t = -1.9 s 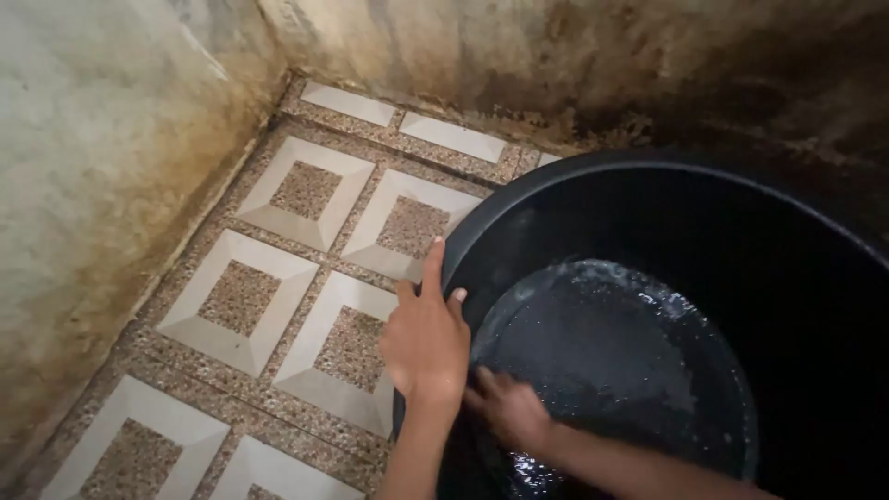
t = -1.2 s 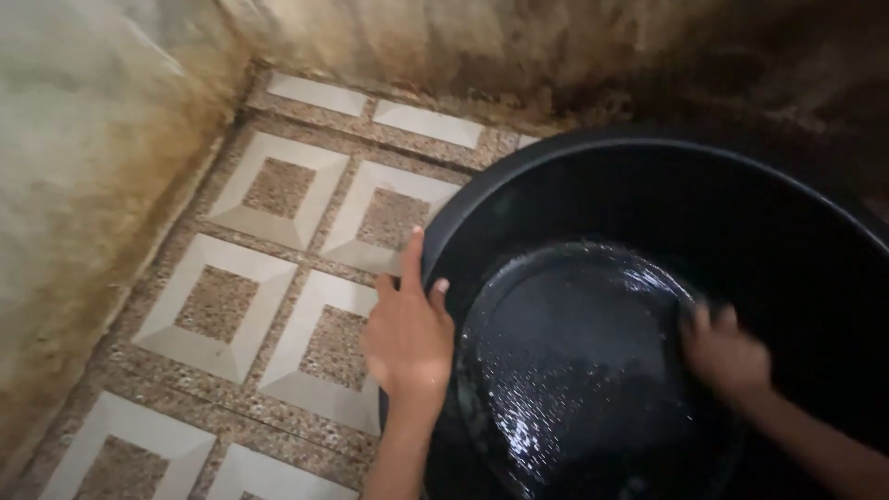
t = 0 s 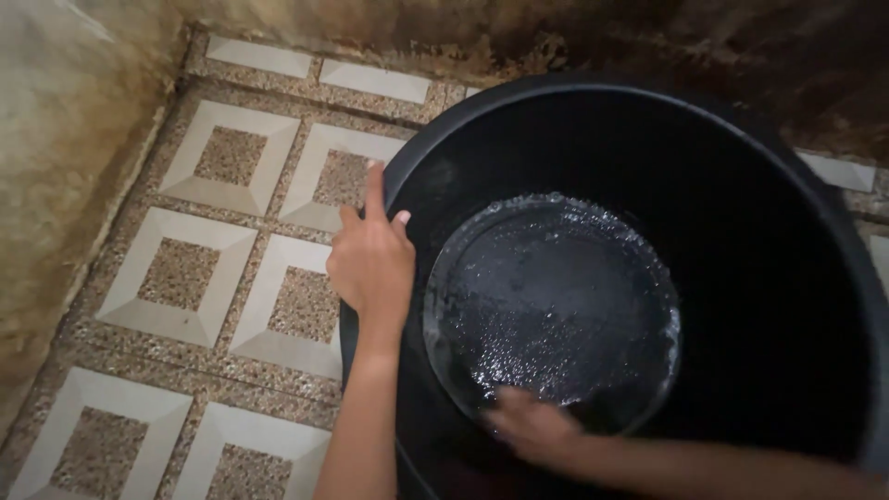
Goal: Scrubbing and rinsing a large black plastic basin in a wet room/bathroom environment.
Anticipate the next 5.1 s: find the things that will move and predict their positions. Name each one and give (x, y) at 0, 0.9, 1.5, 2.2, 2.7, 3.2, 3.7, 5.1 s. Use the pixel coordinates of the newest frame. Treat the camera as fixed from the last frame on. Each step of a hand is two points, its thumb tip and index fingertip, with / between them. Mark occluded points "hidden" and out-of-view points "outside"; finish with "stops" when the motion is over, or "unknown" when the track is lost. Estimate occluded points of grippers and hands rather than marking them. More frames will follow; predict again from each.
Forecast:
large black plastic basin: (604, 306) (538, 173) (441, 182) (445, 125) (451, 87) (405, 118) (420, 85) (387, 104)
steel wool scrubber: hidden hidden (256, 144) (302, 308) (483, 227) (519, 153) (231, 249) hidden
left hand: (404, 217)/(372, 164) (245, 177)/(129, 158) (199, 274)/(125, 284) (300, 377)/(252, 364) (321, 345)/(276, 338) (160, 334)/(127, 319) (239, 359)/(204, 327) (200, 324)/(178, 328)
right hand: (511, 413)/(500, 394) (464, 154)/(452, 147) (246, 191)/(242, 170) (307, 316)/(312, 285) (435, 248)/(440, 237) (479, 217)/(481, 186) (238, 257)/(235, 215) (369, 304)/(367, 294)

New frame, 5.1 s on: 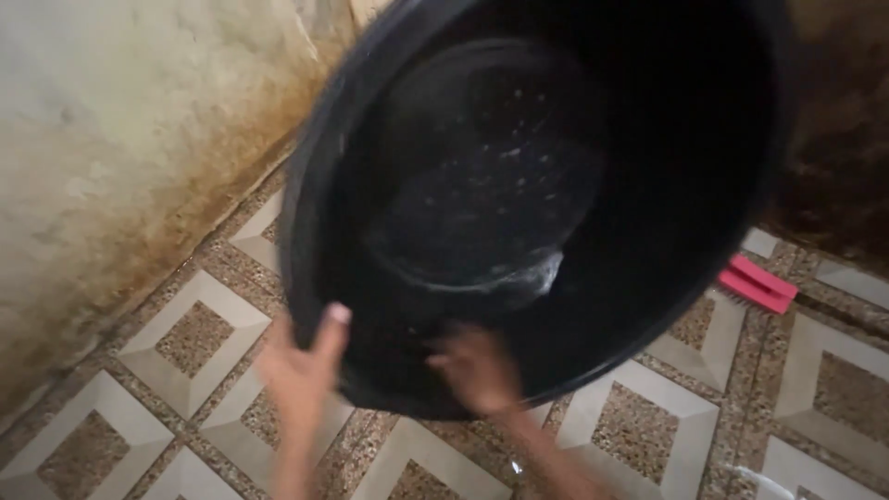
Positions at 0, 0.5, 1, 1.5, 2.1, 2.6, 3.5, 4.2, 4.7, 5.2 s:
large black plastic basin: (528, 187) (576, 205) (606, 202) (590, 241) (585, 229) (614, 243) (527, 185) (526, 205) (565, 255) (582, 275)
steel wool scrubber: hidden (400, 351) (523, 311) (634, 276) (518, 306) (418, 332) hidden (384, 350) hidden hidden
left hand: (334, 312)/(308, 313) (383, 378)/(373, 362) (435, 392)/(412, 373) (379, 394)/(349, 375) (364, 380)/(334, 343) (414, 410)/(384, 387) (340, 329)/(320, 332) (344, 362)/(304, 348) (359, 417)/(324, 395) (386, 455)/(359, 414)
right hand: (449, 344)/(446, 336) (390, 368)/(393, 341) (491, 364)/(500, 353) (590, 309)/(607, 273) (481, 349)/(481, 326) (421, 343)/(426, 330) (428, 368)/(431, 353) (388, 353)/(391, 323) (464, 332)/(474, 305) (555, 148)/(538, 137)

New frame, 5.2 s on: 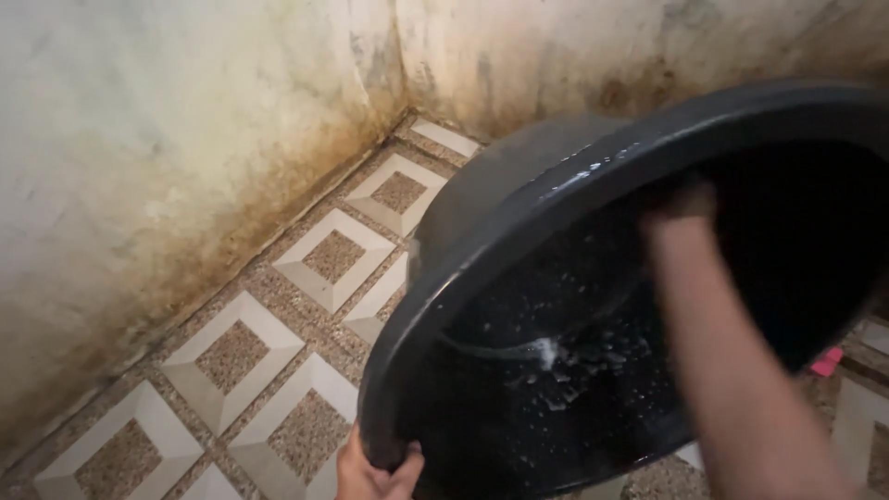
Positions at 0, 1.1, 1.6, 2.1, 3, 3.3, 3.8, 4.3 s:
large black plastic basin: (611, 292) (645, 284) (588, 263) (593, 264) (604, 266) (634, 277) (635, 284) (598, 267)
steel wool scrubber: hidden hidden hidden hidden (411, 349) (588, 216) (836, 28) (596, 100)
left hand: (407, 443)/(386, 401) (430, 428)/(407, 373) (409, 435)/(388, 384) unknown
right hand: (593, 171)/(577, 160) (507, 357)/(509, 330) (543, 292)/(547, 285) (578, 311)/(599, 270) (412, 368)/(409, 359) (574, 35)/(588, 56) (775, 27)/(789, 35) (569, 84)/(586, 68)

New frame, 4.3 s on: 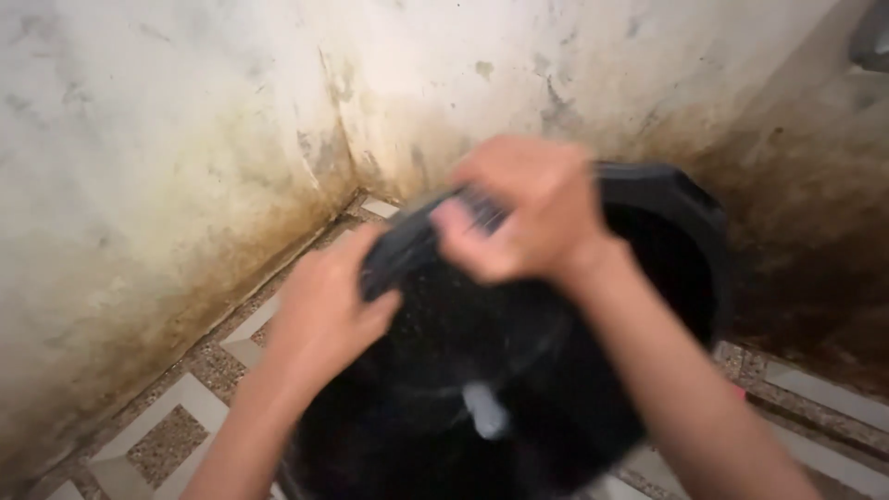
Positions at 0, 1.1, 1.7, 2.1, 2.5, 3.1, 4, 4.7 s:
large black plastic basin: (507, 340) (539, 328) (526, 340) (473, 343) (448, 342) (383, 332) (374, 313) (325, 404)
steel wool scrubber: (481, 210) (385, 263) (592, 154) (562, 158) (514, 188) (573, 235) (274, 350) (467, 404)
left hand: (388, 291)/(381, 236) (414, 293)/(389, 288) (385, 330)/(371, 305) (320, 392)/(298, 369) (344, 282)/(320, 237) (249, 269)/(203, 270) (223, 432)/(169, 427) (258, 418)/(213, 402)
right hand: (457, 199)/(471, 185) (358, 253)/(380, 241) (569, 156)/(572, 163) (537, 152)/(537, 149) (488, 182)/(493, 161) (551, 231)/(568, 217) (263, 372)/(282, 337) (435, 410)/(443, 377)

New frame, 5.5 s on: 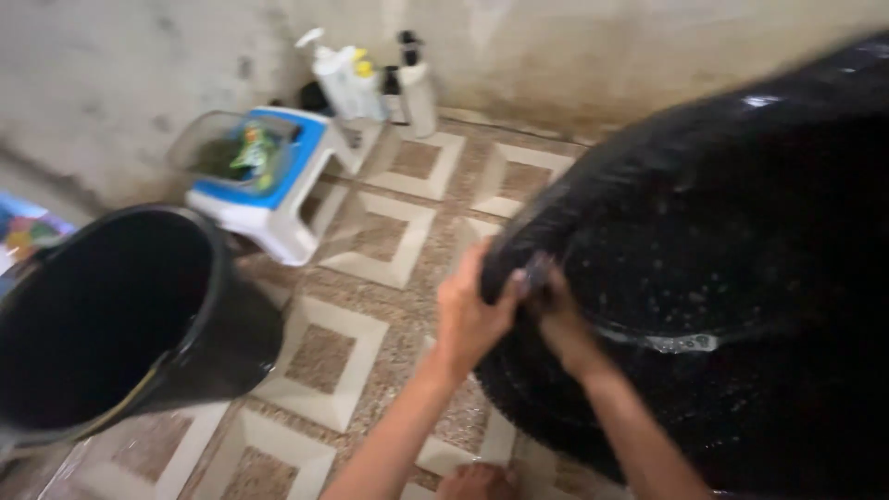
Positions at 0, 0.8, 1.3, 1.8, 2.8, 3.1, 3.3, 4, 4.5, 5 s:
large black plastic basin: (708, 292) (367, 248) (495, 266) (605, 358) (594, 296) (611, 308) (610, 312) (616, 313) (619, 316) (631, 353)
steel wool scrubber: (536, 274) (539, 351) (541, 381) (573, 473) (636, 498) (503, 311) (649, 334) (615, 305) (485, 378) (607, 408)
left hand: (519, 274)/(498, 237) (260, 341)/(225, 334) (342, 277)/(325, 253) (439, 270)/(428, 241) (434, 274)/(452, 210) (438, 278)/(457, 214) (440, 275)/(456, 219) (448, 288)/(460, 222) (471, 263)/(463, 214) (474, 247)/(473, 207)
right hand: (527, 285)/(542, 258) (489, 354)/(468, 335) (563, 416)/(550, 395) outside/(583, 493) (596, 496)/(598, 486) (508, 338)/(507, 335) (642, 350)/(643, 349) (619, 307)/(617, 311) (491, 384)/(497, 371) outside

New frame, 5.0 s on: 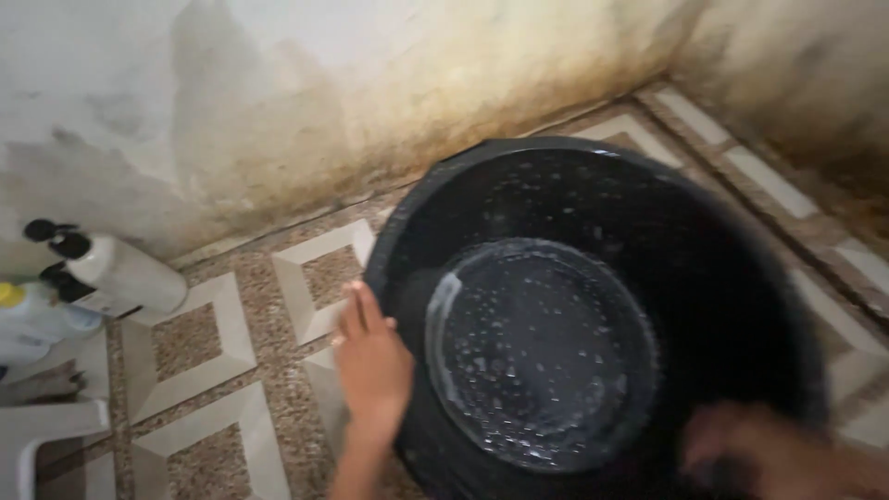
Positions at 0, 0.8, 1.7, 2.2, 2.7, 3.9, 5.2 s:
large black plastic basin: (583, 326) (610, 285) outside outside outside outside (868, 426)
steel wool scrubber: (577, 393) outside hidden hidden hidden hidden outside
left hand: (390, 323)/(362, 284) (721, 343)/(741, 276) (783, 375)/(825, 304) (821, 333)/(806, 257) (698, 324)/(696, 303) (834, 367)/(832, 332) outside/(730, 487)
right hand: (716, 486)/(683, 471) outside outside outside outside outside outside

